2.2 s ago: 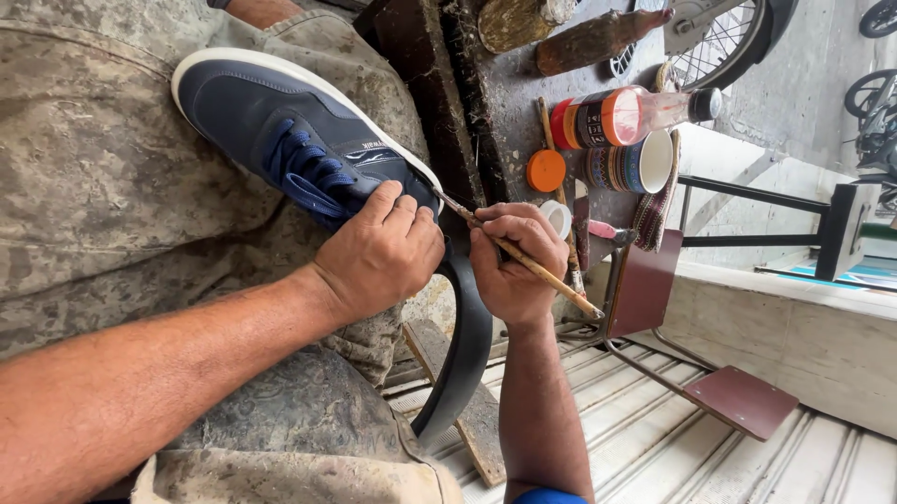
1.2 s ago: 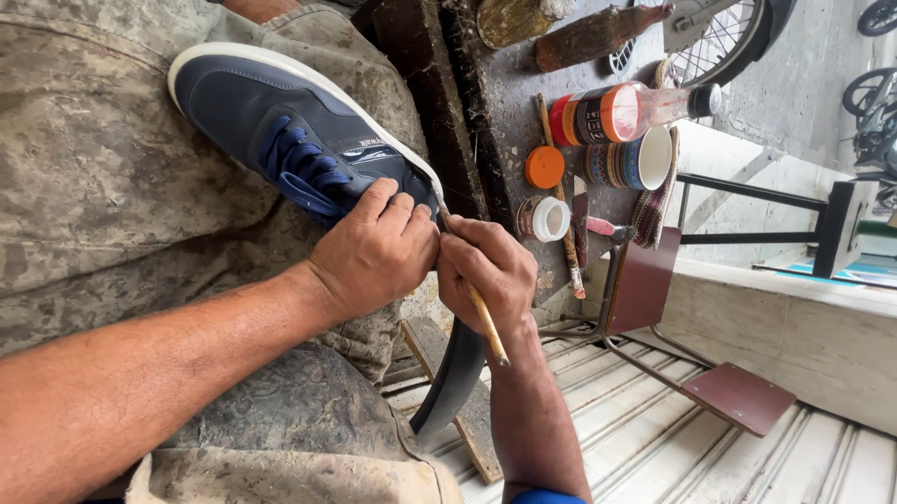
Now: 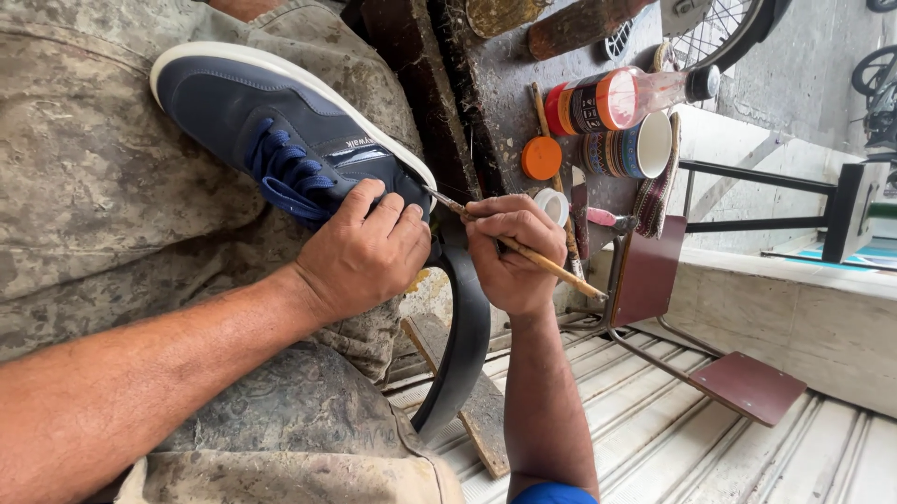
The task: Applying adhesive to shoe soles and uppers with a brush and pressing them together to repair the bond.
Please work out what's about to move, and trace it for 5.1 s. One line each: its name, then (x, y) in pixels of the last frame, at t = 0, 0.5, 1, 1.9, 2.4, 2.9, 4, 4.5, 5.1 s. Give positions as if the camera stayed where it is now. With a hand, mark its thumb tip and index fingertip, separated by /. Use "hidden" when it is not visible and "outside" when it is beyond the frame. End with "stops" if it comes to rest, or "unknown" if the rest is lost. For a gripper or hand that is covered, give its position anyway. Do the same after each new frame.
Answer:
navy sneaker with white sole: (290, 136) (294, 134) (293, 133) (293, 136) (278, 210) (223, 235) (238, 229) stops
thin wooden-handled glue brush: (516, 244) (509, 236) (529, 257) (485, 267) (480, 283) (359, 299) (340, 283) (334, 273) (330, 297)
left hand: (423, 226)/(418, 225) (423, 228)/(417, 227) (422, 230)/(415, 229) (421, 227)/(416, 228) (317, 335)/(343, 331) (205, 374)/(198, 303) (211, 359)/(193, 312) (209, 356)/(193, 309) (212, 358)/(200, 308)
right hand: (467, 215)/(476, 226) (463, 207)/(470, 221) (482, 221)/(487, 236) (460, 230)/(457, 244) (442, 292)/(422, 268) (294, 330)/(302, 318) (281, 325)/(311, 328) (280, 318)/(311, 327) (280, 345)/(302, 334)

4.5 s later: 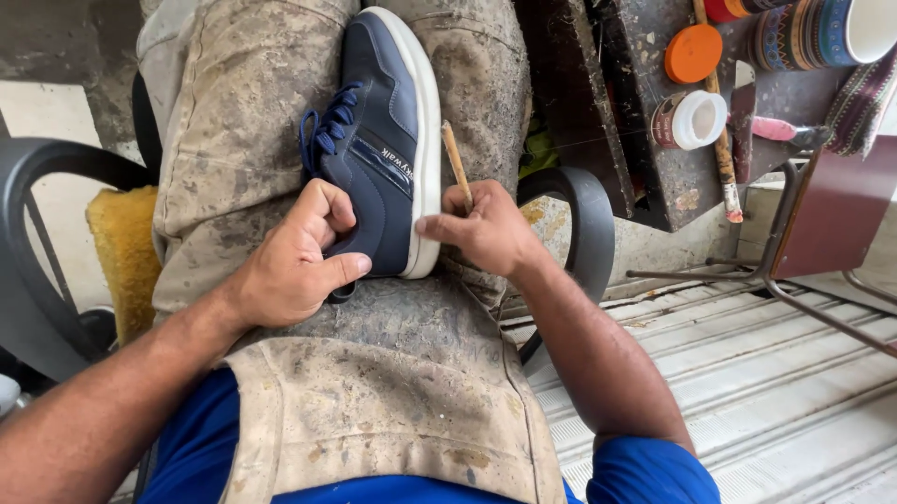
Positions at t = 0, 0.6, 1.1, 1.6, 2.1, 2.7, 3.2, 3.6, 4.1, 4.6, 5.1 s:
thin wooden-handled glue brush: (464, 186) (461, 210) (461, 296) (446, 326) (443, 335) (474, 225) (460, 212) (463, 204) (466, 211) (468, 203) (477, 200)
right hand: (418, 227)/(444, 238) (419, 251)/(437, 244) (416, 272)/(432, 250) (416, 277)/(421, 277) (421, 290)/(412, 292) (433, 225)/(442, 219) (418, 230)/(441, 209) (423, 217)/(438, 208) (411, 250)/(432, 217) (407, 263)/(429, 221) (420, 237)/(437, 218)

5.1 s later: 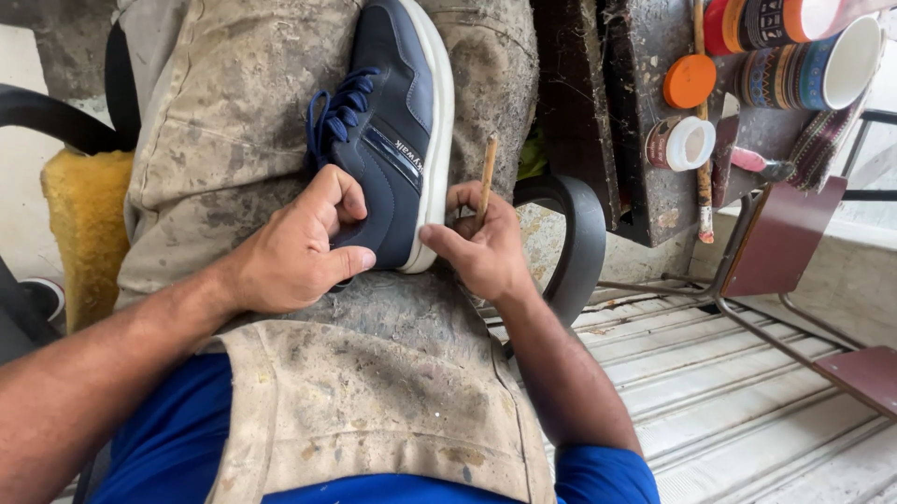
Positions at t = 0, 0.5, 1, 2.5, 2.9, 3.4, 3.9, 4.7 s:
navy sneaker with white sole: (390, 139) (393, 136) (389, 132) (463, 93) (465, 56) (455, 116) (430, 155) (452, 146)
thin wooden-handled glue brush: (484, 200) (483, 176) (471, 224) (644, 46) outside (634, 37) (609, 87) (625, 107)
left hand: (369, 253)/(366, 210) (363, 247)/(359, 206) (375, 241)/(366, 198) (452, 215)/outside (498, 50)/outside (502, 92)/outside (493, 122)/(486, 63) (494, 65)/(470, 41)
right hand: (423, 231)/(440, 214) (427, 200)/(444, 209) (415, 264)/(439, 208) (577, 32)/(569, 99) outside (578, 34)/(534, 25) (539, 81)/(523, 54) (569, 96)/(566, 77)

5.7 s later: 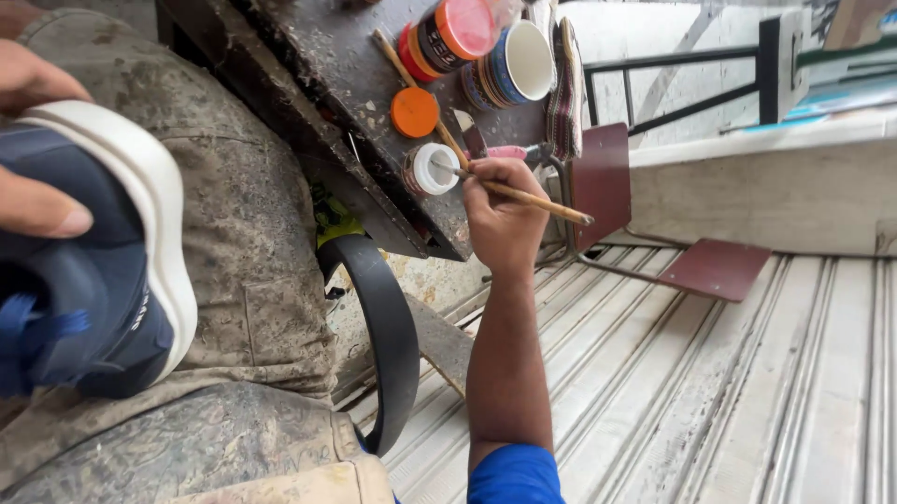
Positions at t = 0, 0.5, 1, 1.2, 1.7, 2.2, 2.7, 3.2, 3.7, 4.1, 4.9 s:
navy sneaker with white sole: (91, 259) (189, 253) (216, 249) (222, 252) (221, 258) (222, 261) (222, 262) (214, 260) (215, 262) (217, 267) (210, 259)
thin wooden-handled glue brush: (513, 192) (530, 198) (522, 219) (499, 234) (401, 260) (373, 274) (362, 266) (369, 293) (366, 280) (370, 280) (350, 305)
left hand: (74, 222)/(97, 116) (209, 216)/(164, 120) (200, 182)/(199, 132) (224, 189)/(200, 140) (218, 166)/(196, 139) (221, 182)/(197, 148) (232, 191)/(201, 154) (229, 208)/(192, 148) (240, 216)/(203, 157) (241, 218)/(197, 160) (227, 198)/(193, 149)
right hand: (469, 177)/(473, 172) (506, 190)/(519, 185) (519, 199)/(523, 213) (488, 212)/(481, 219) (335, 231)/(357, 232) (314, 234)/(326, 237) (302, 235)/(310, 242) (301, 244)/(309, 251) (304, 246)/(313, 249) (289, 237)/(300, 248) (285, 242)/(286, 263)

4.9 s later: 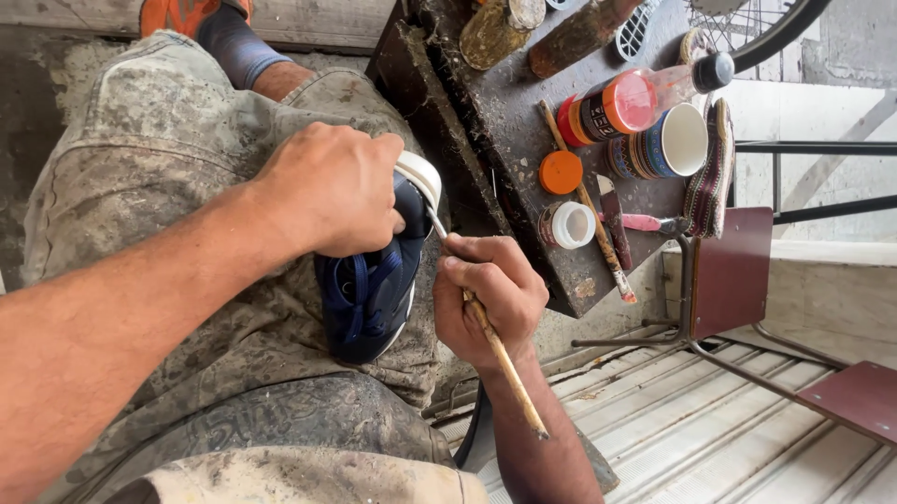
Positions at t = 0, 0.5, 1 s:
navy sneaker with white sole: (374, 259) (373, 253) (351, 248)
thin wooden-handled glue brush: (485, 321) (642, 311) (631, 252)
left hand: (400, 213)/(384, 173) (382, 199)/(375, 165) (389, 213)/(348, 163)
right hand: (444, 256)/(442, 273) (584, 258)/(595, 277) (584, 231)/(582, 226)

